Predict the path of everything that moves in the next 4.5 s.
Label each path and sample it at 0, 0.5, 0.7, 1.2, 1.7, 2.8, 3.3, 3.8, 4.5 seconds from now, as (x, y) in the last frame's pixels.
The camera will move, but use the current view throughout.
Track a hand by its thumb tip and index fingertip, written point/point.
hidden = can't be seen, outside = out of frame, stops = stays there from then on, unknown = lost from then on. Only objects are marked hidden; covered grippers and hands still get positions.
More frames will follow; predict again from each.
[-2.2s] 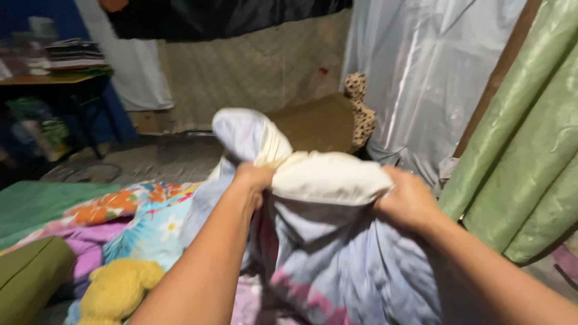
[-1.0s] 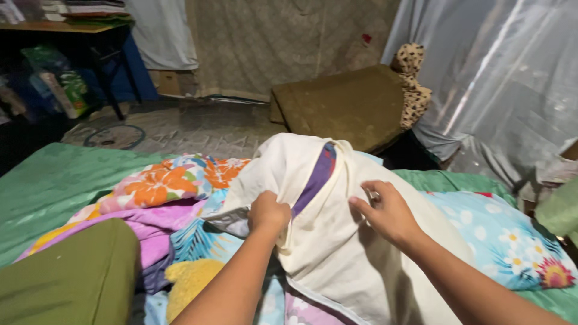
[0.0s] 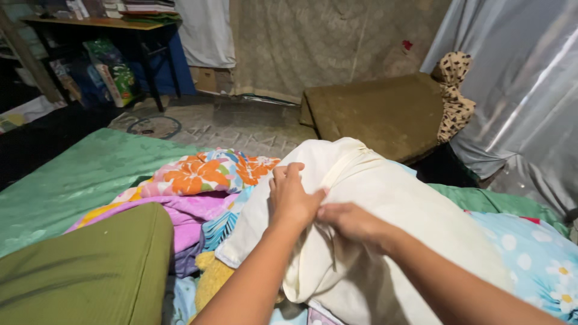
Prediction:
cream and pale blue pillow with pink lettering: (379, 230) (371, 235) (386, 241) (370, 244) (384, 233) (379, 243) (389, 230) (349, 222) (348, 220)
left hand: (323, 193)/(300, 169) (324, 198)/(319, 188) (348, 218)/(343, 211) (314, 214)/(310, 208) (377, 186)/(368, 163) (350, 197)/(346, 176) (352, 185)/(354, 172) (378, 239)/(372, 191) (379, 218)/(368, 182)
right hand: (323, 213)/(315, 217) (364, 190)/(380, 155) (365, 227)/(374, 187) (352, 223)/(347, 205) (399, 149)/(393, 148) (351, 217)/(355, 192) (336, 206)/(334, 190) (402, 251)/(422, 220) (384, 287)/(400, 225)

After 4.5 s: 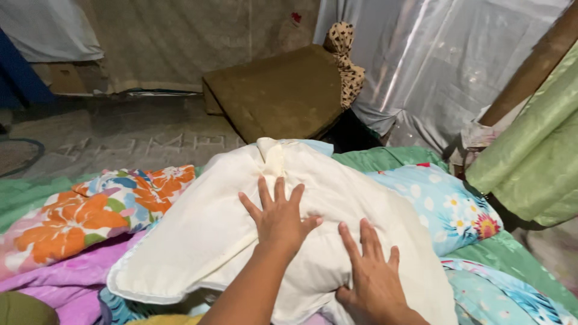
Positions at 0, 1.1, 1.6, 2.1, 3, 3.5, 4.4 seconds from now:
cream and pale blue pillow with pink lettering: (289, 235) (407, 230) (526, 272) outside outside outside outside
left hand: (320, 224)/(300, 186) (468, 196)/(464, 186) outside outside outside outside outside
right hand: (342, 295)/(343, 224) (536, 272)/(565, 240) outside outside outside outside unknown

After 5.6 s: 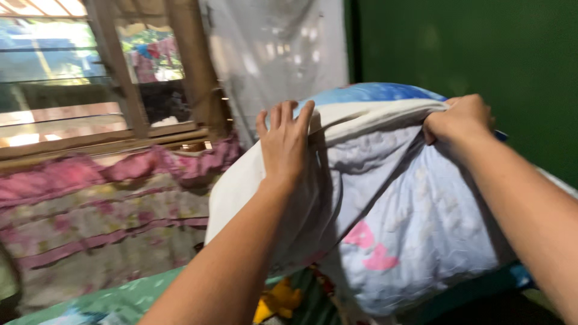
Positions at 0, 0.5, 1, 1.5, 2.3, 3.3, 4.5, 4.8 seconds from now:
cream and pale blue pillow with pink lettering: (375, 199) (377, 206) (370, 207) (370, 209) (364, 202) (378, 192) (415, 184) (402, 183)
left hand: (298, 136)/(306, 108) (378, 210)/(364, 164) (402, 237)/(375, 184) (373, 235)/(361, 174) (351, 227)/(332, 173) (362, 213)/(366, 166) (359, 163)/(356, 155) (340, 167)/(292, 149)
right hand: (431, 136)/(436, 119) (430, 160)/(437, 139) (430, 164)/(436, 144) (368, 236)/(390, 183) (391, 198)/(410, 183) (357, 212)/(369, 157) (480, 189)/(479, 147) (462, 186)/(464, 134)

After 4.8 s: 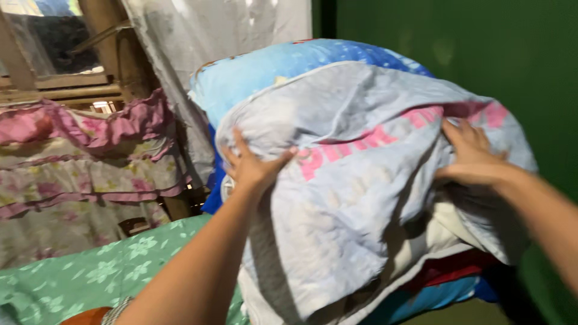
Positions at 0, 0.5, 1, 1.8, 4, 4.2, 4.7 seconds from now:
cream and pale blue pillow with pink lettering: (366, 176) (416, 177) (390, 176) (375, 170) (385, 170) (384, 170) (377, 153)
left hand: (294, 157)/(237, 132) (350, 162)/(329, 164) (250, 126)/(228, 114) (333, 144)/(316, 110) (331, 148)/(305, 113) (317, 145)/(280, 120) (243, 103)/(230, 88)
right hand: (433, 180)/(443, 119) (468, 124)/(491, 73) (389, 161)/(384, 116) (459, 174)/(526, 130) (502, 107)/(521, 88) (394, 138)/(411, 112) (405, 128)/(418, 106)

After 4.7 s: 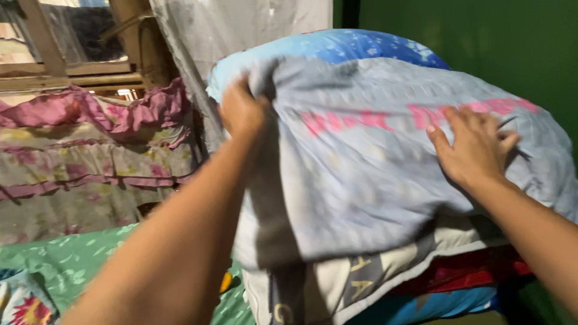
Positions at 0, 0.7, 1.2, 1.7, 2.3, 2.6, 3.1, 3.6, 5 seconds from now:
cream and pale blue pillow with pink lettering: (397, 158) (389, 170) (393, 168) (303, 167) (303, 167) (303, 167) hidden hidden hidden
left hand: (262, 99)/(250, 83) (375, 170)/(345, 132) (334, 189)/(319, 157) (216, 220)/(190, 187) (158, 263)/(128, 233) (135, 277)/(99, 245) outside outside outside
right hand: (429, 134)/(445, 111) (423, 157)/(445, 122) (421, 155)/(449, 121) (303, 165)/(321, 131) (276, 183)/(293, 141) (285, 173)/(303, 138) (162, 227)/(185, 177) outside outside

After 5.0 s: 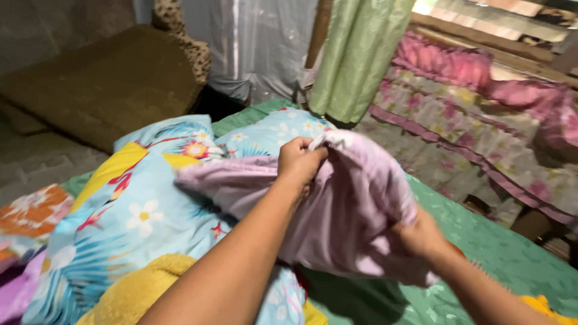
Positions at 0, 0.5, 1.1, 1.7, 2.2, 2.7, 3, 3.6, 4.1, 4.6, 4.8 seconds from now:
pink floral pillow: (334, 208) (355, 200) (323, 202) (332, 197) (396, 217) (396, 234) (405, 243) (444, 283) (424, 311) outside outside
left hand: (323, 151)/(317, 149) (328, 157)/(299, 112) (271, 155)/(264, 143) (275, 168)/(279, 162) (329, 143)/(338, 144) (344, 169)/(331, 164) (359, 219)/(345, 173) (441, 285)/(409, 276) (375, 246)/(362, 259) (394, 282)/(380, 281) (469, 283)/(457, 277)
right hand: (385, 222)/(386, 201) (380, 154)/(382, 142) (387, 204)/(393, 172) (434, 161)/(439, 152) (468, 173)/(491, 158) (403, 212)/(413, 181) (436, 220)/(434, 215) (497, 235)/(532, 263) (490, 289)/(528, 268) outside outside

